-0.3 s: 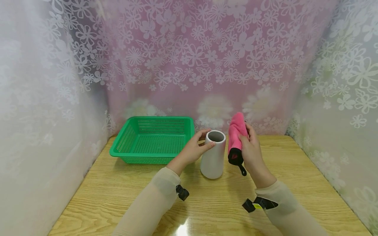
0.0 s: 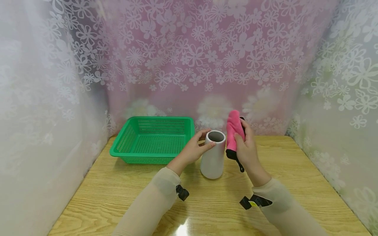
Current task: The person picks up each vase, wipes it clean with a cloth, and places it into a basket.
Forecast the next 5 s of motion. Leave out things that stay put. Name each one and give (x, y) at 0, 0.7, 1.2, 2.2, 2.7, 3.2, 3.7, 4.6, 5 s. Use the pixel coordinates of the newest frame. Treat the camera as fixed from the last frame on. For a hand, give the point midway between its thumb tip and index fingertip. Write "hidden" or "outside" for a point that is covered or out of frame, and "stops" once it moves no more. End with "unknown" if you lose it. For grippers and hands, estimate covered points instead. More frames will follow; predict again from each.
pink cloth with black trim: (234, 134) (225, 136) (225, 138) (225, 151) (224, 156) (224, 161) (225, 167) (229, 166) (232, 158)
right hand: (241, 125) (230, 130) (230, 131) (232, 139) (231, 142) (230, 146) (230, 151) (233, 152) (238, 145)

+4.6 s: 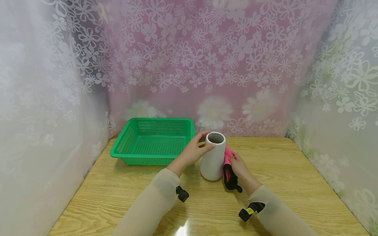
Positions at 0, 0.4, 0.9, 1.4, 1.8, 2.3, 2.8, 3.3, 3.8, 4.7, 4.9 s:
pink cloth with black trim: (229, 167) (232, 159) (235, 149) (236, 138) (233, 136) (226, 138) (222, 139) (224, 140) (225, 142) (224, 158) (225, 160)
right hand: (233, 154) (238, 146) (243, 134) (245, 125) (240, 126) (231, 132) (227, 134) (230, 134) (232, 133) (230, 144) (230, 145)

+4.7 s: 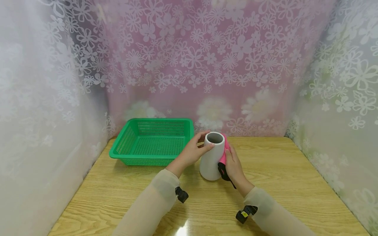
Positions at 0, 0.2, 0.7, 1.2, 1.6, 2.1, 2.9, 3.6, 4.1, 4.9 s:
pink cloth with black trim: (224, 158) (224, 160) (224, 165) (224, 167) (224, 168) (227, 169) (231, 160) (235, 148) (236, 139) (230, 138)
right hand: (229, 144) (229, 145) (229, 149) (229, 151) (229, 152) (228, 154) (235, 147) (242, 134) (246, 125) (236, 129)

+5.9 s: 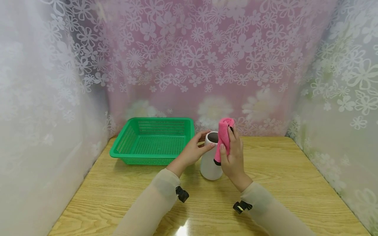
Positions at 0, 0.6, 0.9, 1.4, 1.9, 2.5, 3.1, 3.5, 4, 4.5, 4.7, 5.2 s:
pink cloth with black trim: (223, 140) (225, 141) (225, 142) (226, 144) (225, 153) (225, 157) (225, 161) (226, 165) (227, 168) (228, 168) (229, 168) (231, 163)
right hand: (229, 136) (231, 136) (233, 136) (232, 137) (231, 141) (231, 143) (231, 145) (230, 150) (229, 153) (228, 151) (230, 153) (235, 151)

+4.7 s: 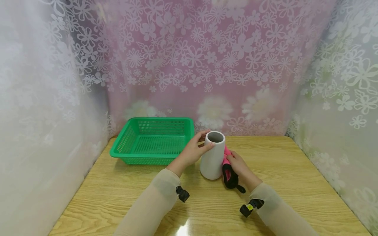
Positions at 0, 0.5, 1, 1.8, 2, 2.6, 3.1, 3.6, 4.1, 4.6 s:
pink cloth with black trim: (229, 167) (231, 163) (237, 152) (258, 149) (260, 149) (261, 154) (261, 156) stops
left hand: (217, 136) (216, 136) (216, 136) (217, 137) (216, 137) (216, 136) (216, 136) (215, 137) (217, 146) (217, 151)
right hand: (230, 153) (235, 150) (245, 140) (263, 135) (264, 136) (262, 145) (258, 149) (257, 150) (256, 152) (255, 154)

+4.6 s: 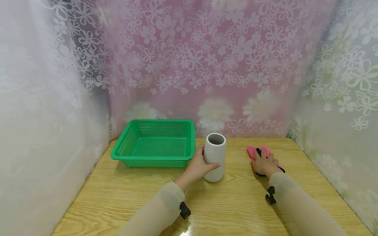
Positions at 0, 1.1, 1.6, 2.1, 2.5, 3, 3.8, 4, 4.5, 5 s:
white ceramic vase: (214, 157) (212, 157) (205, 152) (190, 143) (181, 138) (169, 134) (152, 126) (149, 125) (146, 127) (143, 124)
left hand: (218, 152) (216, 152) (207, 147) (190, 139) (181, 136) (169, 131) (153, 125) (151, 124) (147, 125) (146, 123)

